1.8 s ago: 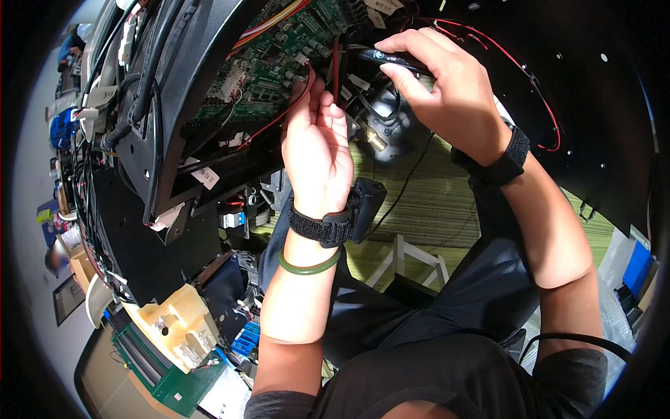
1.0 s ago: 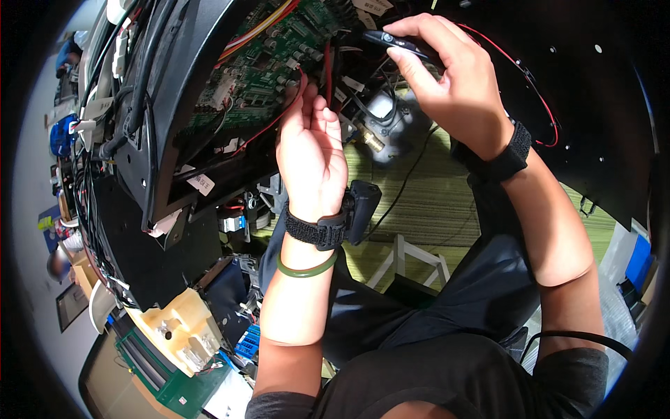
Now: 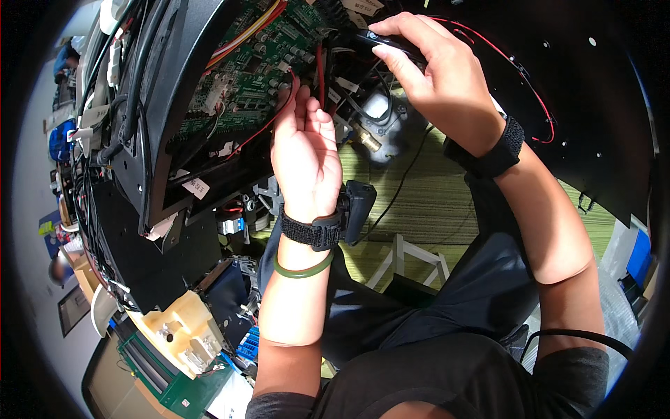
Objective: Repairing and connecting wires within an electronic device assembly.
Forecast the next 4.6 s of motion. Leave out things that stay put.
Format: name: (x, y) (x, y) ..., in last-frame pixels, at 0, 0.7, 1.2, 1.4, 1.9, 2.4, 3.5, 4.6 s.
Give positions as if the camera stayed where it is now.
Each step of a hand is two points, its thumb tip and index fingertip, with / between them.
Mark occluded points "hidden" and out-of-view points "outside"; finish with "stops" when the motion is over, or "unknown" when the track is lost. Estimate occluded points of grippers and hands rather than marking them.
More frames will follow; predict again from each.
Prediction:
black pen-style screwdriver: (389, 42) (392, 48) (391, 46) (384, 38) (383, 31) (358, 62) (420, 19) outside
right hand: (382, 52)/(377, 28) (391, 54)/(388, 35) (385, 57)/(378, 28) (392, 59)/(377, 18) (376, 47)/(365, 13) (366, 75)/(348, 41) (420, 31)/(422, 7) outside

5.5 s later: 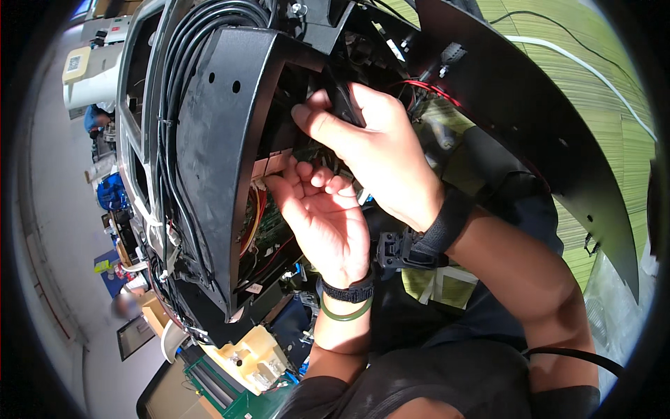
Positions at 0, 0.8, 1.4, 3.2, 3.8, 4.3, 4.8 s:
black pen-style screwdriver: (340, 96) (335, 93) (360, 138) (361, 149) (380, 134) (417, 90) (403, 81)
left hand: (266, 187)/(292, 164) (261, 181)/(291, 160) (264, 193)/(282, 158) (277, 182)/(287, 150) (318, 147)/(329, 124) (372, 109)/(379, 90) (372, 99)/(366, 86)
right hand: (307, 111)/(308, 116) (285, 117)/(283, 122) (363, 151)/(360, 129) (354, 160)/(355, 138) (377, 143)/(378, 126) (427, 104)/(428, 80) (410, 94)/(410, 70)

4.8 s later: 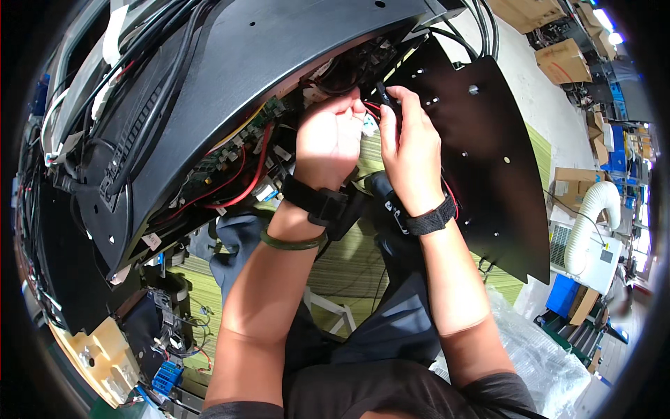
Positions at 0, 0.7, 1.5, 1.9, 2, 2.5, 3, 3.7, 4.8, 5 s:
black pen-style screwdriver: (385, 97) (383, 97) (382, 89) (385, 88) (384, 89) (405, 90) (396, 142) (389, 161) (429, 213) (420, 226)
left hand: (346, 99)/(347, 87) (338, 94)/(337, 88) (338, 95)/(344, 93) (337, 94)/(344, 90) (336, 95)/(342, 91) (341, 106)/(354, 107) (361, 190)/(366, 186) (359, 212)/(364, 207) (339, 245)/(344, 239) (302, 261)/(307, 251)
right hand: (385, 108)/(395, 93) (383, 110)/(387, 96) (375, 99)/(385, 82) (379, 97)/(388, 79) (381, 99)/(390, 81) (403, 104)/(414, 86) (400, 148)/(406, 135) (399, 169)/(400, 158) (414, 222)/(419, 215) (491, 269)/(487, 258)

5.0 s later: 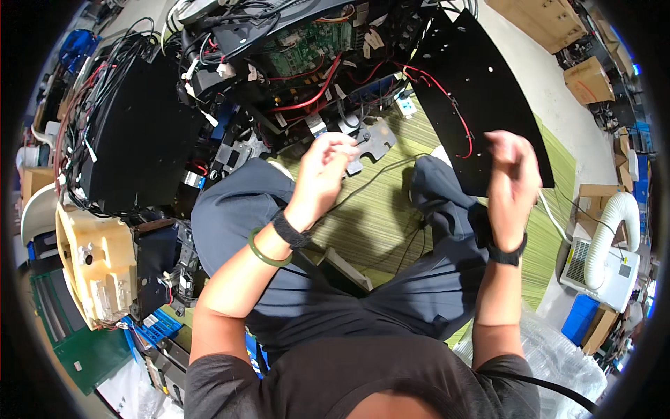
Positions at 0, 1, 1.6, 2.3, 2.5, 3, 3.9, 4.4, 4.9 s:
black pen-style screwdriver: (443, 123) (384, 165) (323, 91) (305, 112) (303, 113) (280, 127) (295, 121) (282, 119) (287, 124)
curved black metal door panel: (476, 94) (370, 128) (362, 64) (364, 57) stops
left hand: (347, 149)/(352, 145) (306, 184)/(315, 145) (287, 134)/(259, 123) (291, 134)/(267, 115) (275, 135)/(265, 125) (263, 125)/(263, 119) (269, 128)/(264, 121) (258, 128)/(256, 126) (267, 126)/(262, 123)
right hand: (500, 144)/(496, 138) (373, 169)/(367, 143) (315, 102)/(312, 94) (309, 118)/(299, 111) (305, 115)/(295, 107) (270, 143)/(294, 106) (292, 139)/(293, 109) (274, 137)/(292, 107) (292, 132)/(288, 108)

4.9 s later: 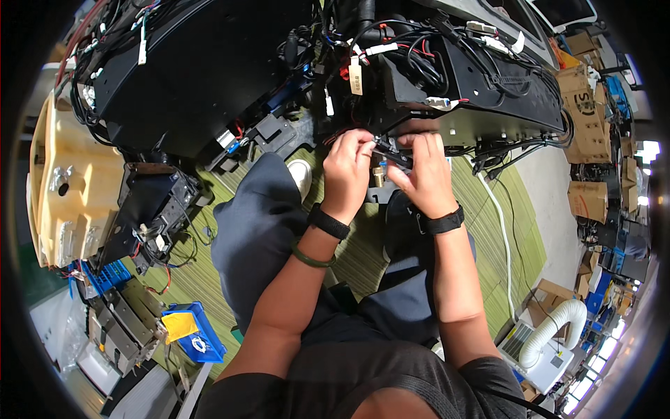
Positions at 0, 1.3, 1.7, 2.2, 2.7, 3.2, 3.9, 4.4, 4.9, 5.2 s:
black pen-style screwdriver: (394, 156) (391, 157) (397, 161) (400, 163) (401, 168) (399, 171) (387, 159) (385, 162) (390, 167) (399, 173)
left hand: (369, 143)/(366, 138) (361, 141)/(360, 133) (371, 139)/(372, 131) (359, 138)/(360, 129) (376, 152)/(366, 135) (372, 161)/(370, 143) (365, 143)/(365, 136) (366, 140)/(367, 135) (367, 139)/(368, 136) (372, 143)/(374, 141)
right hand: (393, 166)/(405, 143) (377, 164)/(405, 142) (403, 166)/(405, 144) (403, 166)/(405, 150) (411, 169)/(407, 152) (392, 180)/(402, 163) (372, 166)/(401, 154) (380, 166)/(403, 155) (390, 174)/(404, 150) (406, 178)/(408, 152)

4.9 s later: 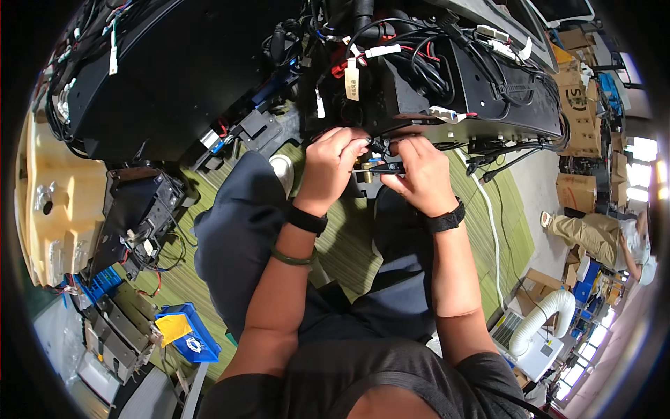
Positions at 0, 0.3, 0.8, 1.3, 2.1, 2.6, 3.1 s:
black pen-style screwdriver: (383, 169) (393, 175) (392, 172) (387, 157) (386, 155) (388, 161) (392, 169)
left hand: (359, 140)/(360, 137) (365, 145)/(367, 142) (366, 155)/(362, 139) (359, 142)/(356, 135) (359, 142)/(359, 136) (365, 145)/(365, 138) (366, 144)/(364, 138)
right hand: (383, 176)/(398, 152) (399, 179)/(402, 154) (392, 176)/(401, 156) (370, 173)/(400, 152) (366, 164)/(398, 146) (382, 167)/(398, 145) (387, 171)/(399, 145)

